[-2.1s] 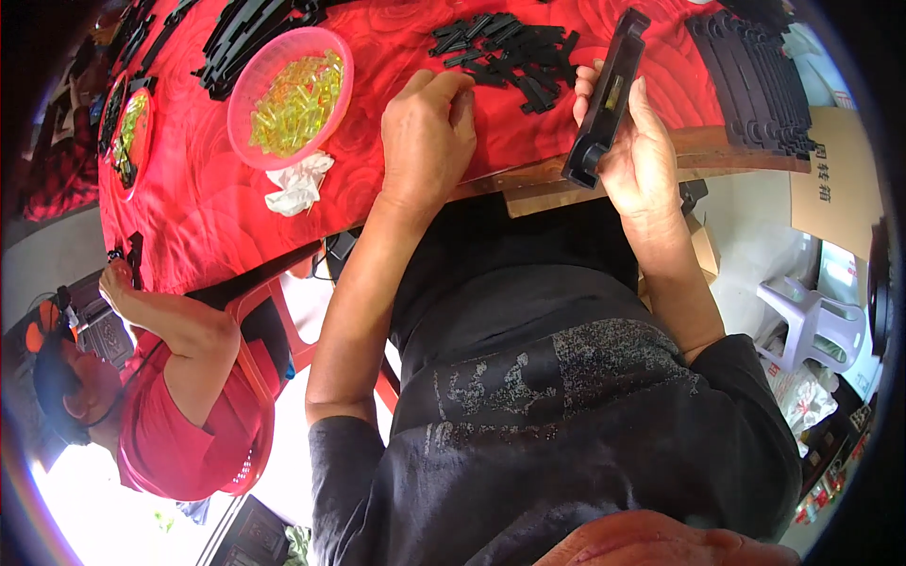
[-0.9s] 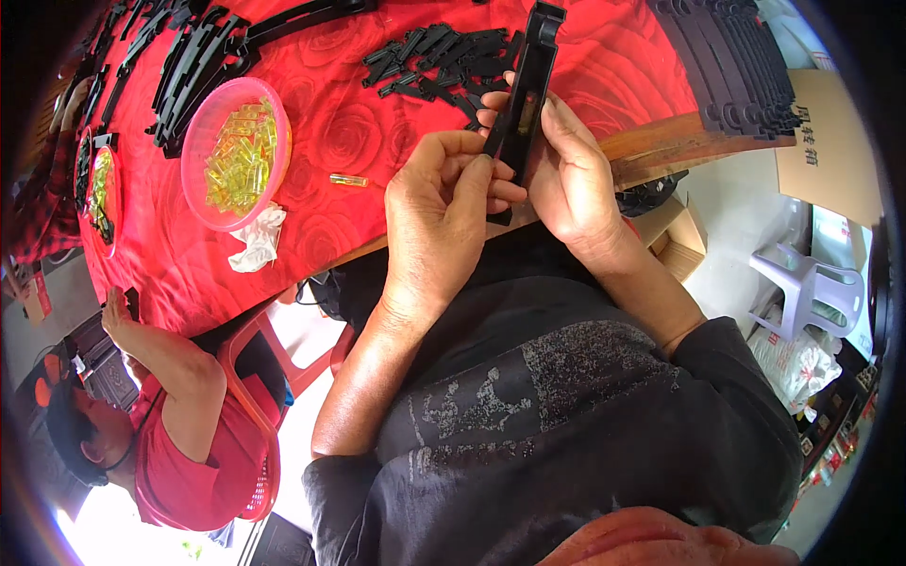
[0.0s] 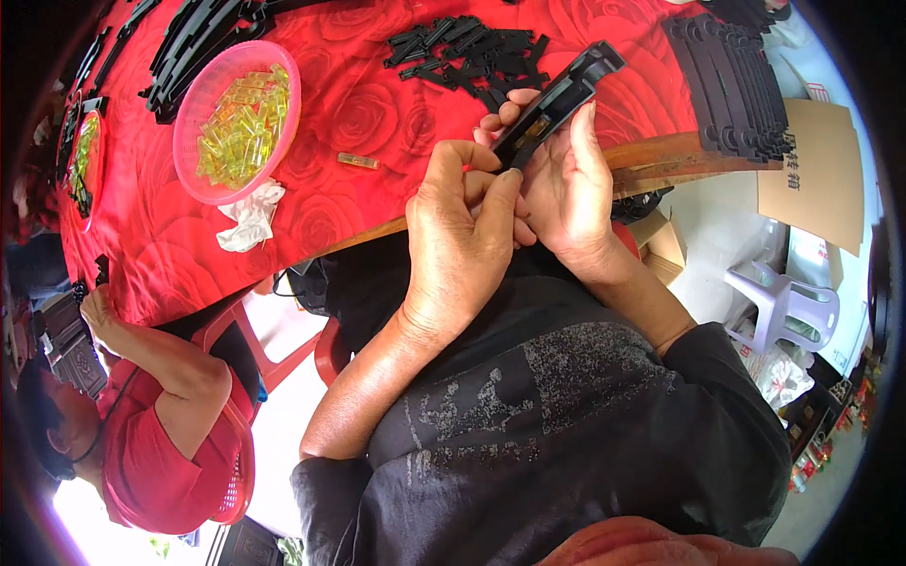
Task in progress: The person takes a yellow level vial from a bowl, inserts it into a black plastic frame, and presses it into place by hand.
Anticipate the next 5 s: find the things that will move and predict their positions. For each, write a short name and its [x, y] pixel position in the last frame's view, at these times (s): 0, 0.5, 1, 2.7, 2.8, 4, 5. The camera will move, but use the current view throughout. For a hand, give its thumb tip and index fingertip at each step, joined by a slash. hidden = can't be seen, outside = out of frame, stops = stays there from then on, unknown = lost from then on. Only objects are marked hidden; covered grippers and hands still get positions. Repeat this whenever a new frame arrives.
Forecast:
long black plastic level frame: [538, 125] [535, 129] [555, 163] [543, 182] stops
small black plastic strip: [522, 156] [518, 162] [524, 184] [558, 200] [558, 200] [549, 194] [544, 191]
left hand: [511, 175]/[497, 169] [501, 161]/[493, 167] [502, 174]/[501, 175] [528, 185]/[524, 187] [526, 186]/[522, 188] [518, 184]/[515, 183] [511, 186]/[511, 185]
right hand: [600, 106]/[518, 91] [613, 99]/[525, 88] [612, 111]/[568, 128] [594, 200]/[552, 163] [594, 198]/[553, 163] [584, 191]/[540, 158] [553, 182]/[535, 159]

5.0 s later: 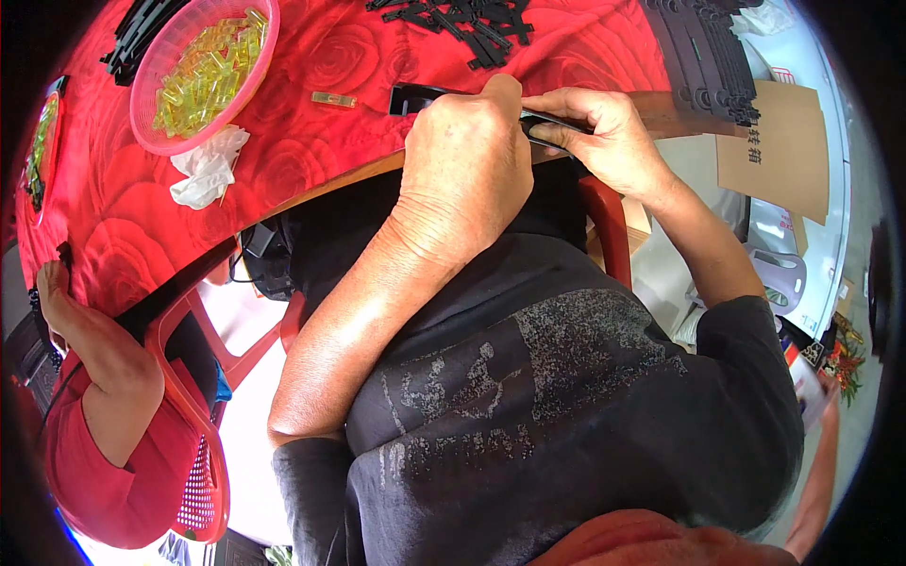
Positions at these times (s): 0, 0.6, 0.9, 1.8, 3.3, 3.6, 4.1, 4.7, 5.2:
long black plastic level frame: [525, 122] [506, 72] [519, 71] [528, 103] [506, 54] [509, 53] [531, 86] [562, 123] [577, 130]
small black plastic strip: [535, 129] [530, 90] [544, 88] hidden hidden hidden hidden hidden hidden
left hand: [499, 125]/[500, 122] [478, 121]/[469, 116] [483, 64]/[484, 46] [517, 97]/[489, 86] [512, 76]/[495, 83] [511, 71]/[498, 92] [519, 101]/[500, 121] [544, 151]/[540, 170] [559, 154]/[558, 179]
right hand: [539, 126]/[519, 103] [551, 103]/[536, 75] [565, 99]/[554, 70] [540, 109]/[529, 84] [511, 87]/[506, 86] [513, 95]/[503, 86] [589, 109]/[540, 112] [641, 58]/[578, 39] [662, 69]/[601, 38]

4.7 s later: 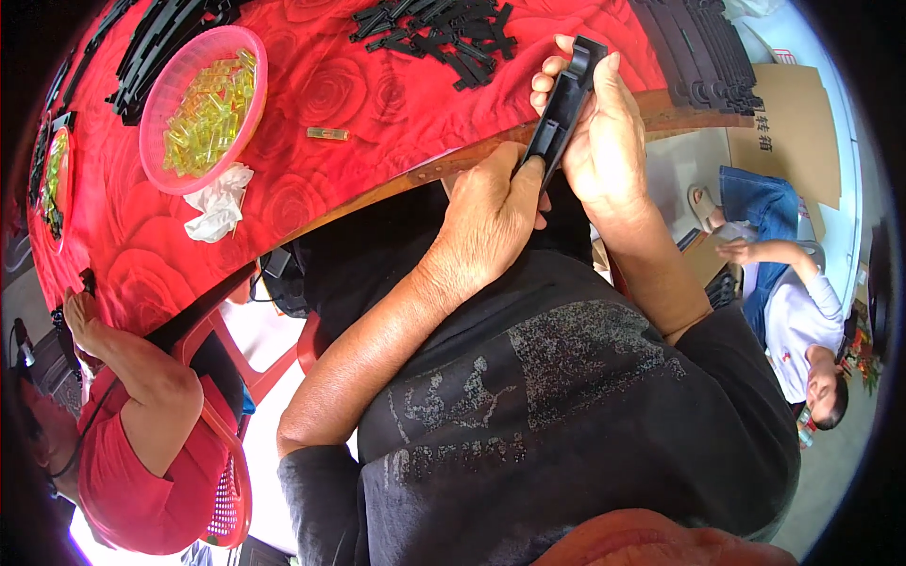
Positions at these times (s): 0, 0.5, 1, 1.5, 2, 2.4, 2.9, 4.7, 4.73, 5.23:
long black plastic level frame: [552, 134] [566, 141] [571, 140] [576, 146] [585, 146] [584, 151] [580, 148] [581, 159] stops
left hand: [536, 165]/[535, 184] [551, 167]/[553, 191] [557, 158]/[568, 188] [557, 158]/[568, 209] [566, 160]/[573, 211] [563, 175]/[572, 196] [562, 168]/[570, 196] [560, 187]/[561, 202] [560, 187]/[561, 202] [557, 180]/[560, 202]
right hand: [625, 57]/[561, 45] [645, 67]/[582, 42] [649, 73]/[579, 46] [652, 92]/[579, 56] [662, 101]/[592, 60] stops

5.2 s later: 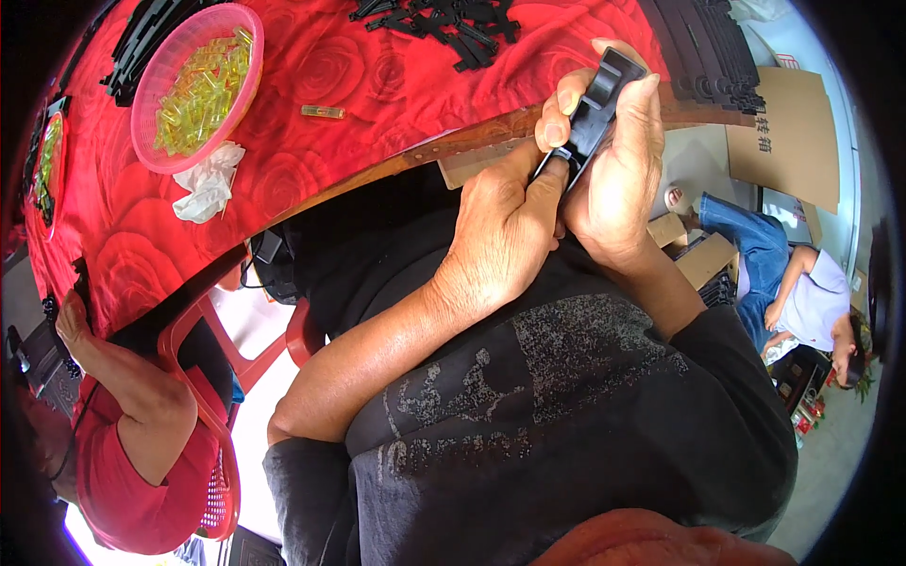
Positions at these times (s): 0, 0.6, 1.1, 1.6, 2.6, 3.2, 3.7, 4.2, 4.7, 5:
long black plastic level frame: [579, 141] [579, 149] [565, 141] [567, 138] [570, 130] [572, 136] [559, 133] [568, 119] [578, 116] [579, 118]
left hand: [558, 164]/[560, 187] [554, 245]/[541, 156] [530, 240]/[549, 167] [523, 229]/[548, 158] [527, 230]/[559, 142] [530, 224]/[552, 161] [525, 220]/[540, 153] [526, 169]/[516, 137] [551, 134]/[552, 156] [554, 138]/[558, 146]
right hand: [666, 88]/[594, 41] [673, 65]/[612, 29] [642, 71]/[560, 47] [650, 71]/[578, 65] [652, 68]/[575, 78] [657, 68]/[594, 80] [635, 63]/[568, 79] [659, 53]/[593, 51] [669, 62]/[590, 79] [659, 65]/[572, 85]

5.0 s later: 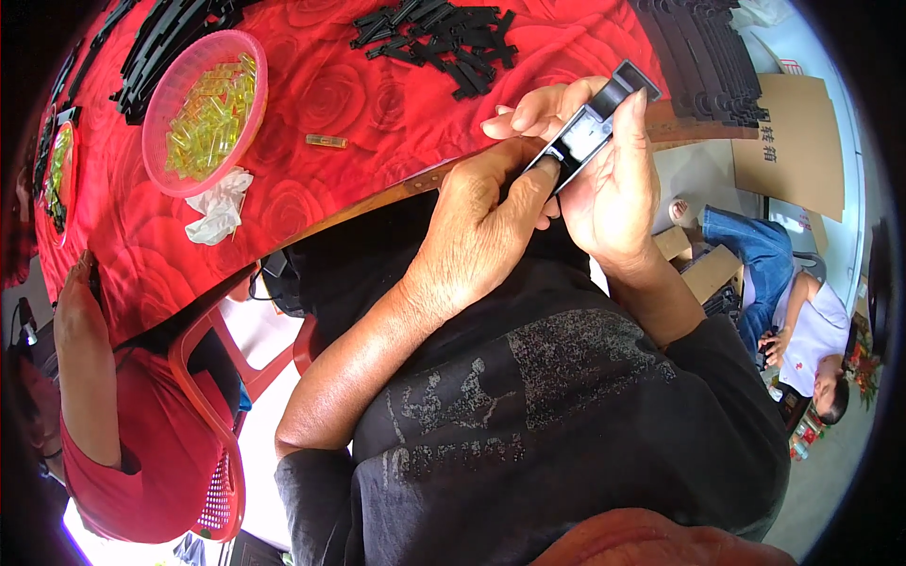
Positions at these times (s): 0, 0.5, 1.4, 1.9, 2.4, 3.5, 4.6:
left hand: [546, 170]/[552, 175] [548, 176]/[557, 194] [531, 191]/[543, 190] [532, 190]/[540, 202] [535, 190]/[548, 207] [547, 176]/[554, 217] [539, 239]/[558, 156]
right hand: [652, 93]/[563, 118] [637, 98]/[558, 134] [636, 80]/[573, 108] [641, 81]/[579, 117] [632, 83]/[572, 115] [633, 100]/[560, 122] [624, 86]/[566, 110]

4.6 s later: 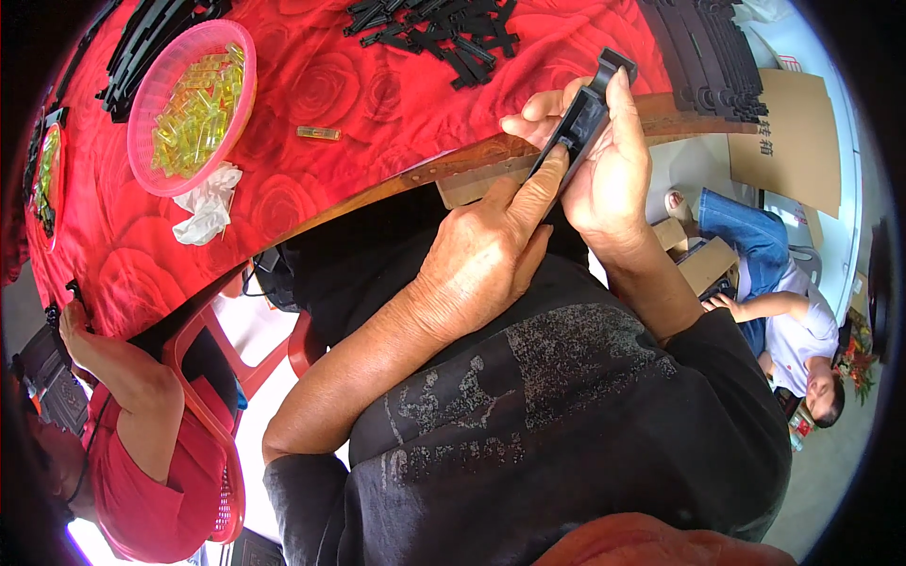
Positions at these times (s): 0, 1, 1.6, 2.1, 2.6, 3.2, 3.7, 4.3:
left hand: [541, 232]/[562, 147] [544, 232]/[544, 189] [548, 229]/[558, 166] [541, 231]/[558, 153] [532, 217]/[555, 119] [543, 185]/[558, 145] [535, 217]/[564, 162] [535, 230]/[566, 161]
right hand: [631, 78]/[572, 100] [642, 70]/[581, 87] [650, 71]/[586, 87] [626, 74]/[571, 98] [622, 62]/[571, 89] [609, 55]/[550, 97] [621, 58]/[556, 89] [621, 67]/[562, 98]

